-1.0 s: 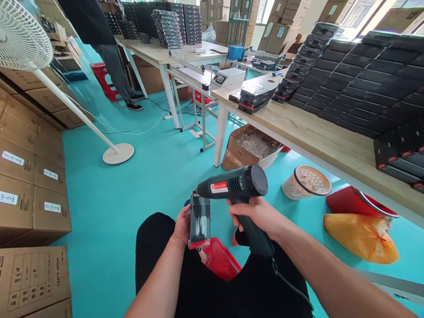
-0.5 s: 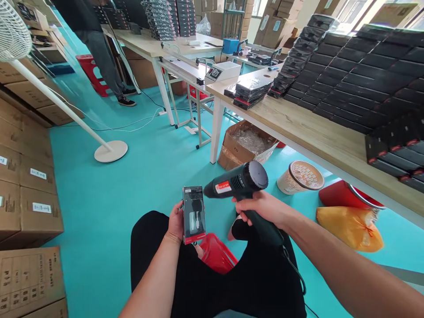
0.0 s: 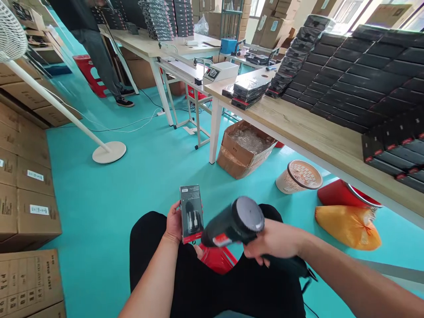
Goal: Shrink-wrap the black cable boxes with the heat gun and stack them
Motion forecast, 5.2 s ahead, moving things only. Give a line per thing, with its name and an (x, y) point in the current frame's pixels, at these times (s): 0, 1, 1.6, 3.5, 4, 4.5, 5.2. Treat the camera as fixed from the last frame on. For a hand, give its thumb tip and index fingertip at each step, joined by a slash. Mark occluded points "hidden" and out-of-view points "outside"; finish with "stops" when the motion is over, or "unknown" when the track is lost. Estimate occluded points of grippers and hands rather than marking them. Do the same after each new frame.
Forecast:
black cable box: (191, 213) (182, 204) (179, 206) (187, 212) (184, 217) (188, 215) (194, 215)
black heat gun: (237, 226) (244, 221) (242, 225) (246, 230) (252, 212) (240, 208) (247, 192)
left hand: (183, 200)/(196, 199) (171, 199)/(177, 195) (173, 204)/(180, 195) (179, 208)/(182, 202) (177, 202)/(191, 197) (179, 202)/(192, 201) (186, 202)/(195, 204)
right hand: (248, 255)/(248, 253) (234, 241)/(231, 243) (244, 250)/(239, 255) (238, 259)/(247, 269) (250, 222)/(244, 224) (238, 232)/(236, 230) (234, 209)/(233, 209)

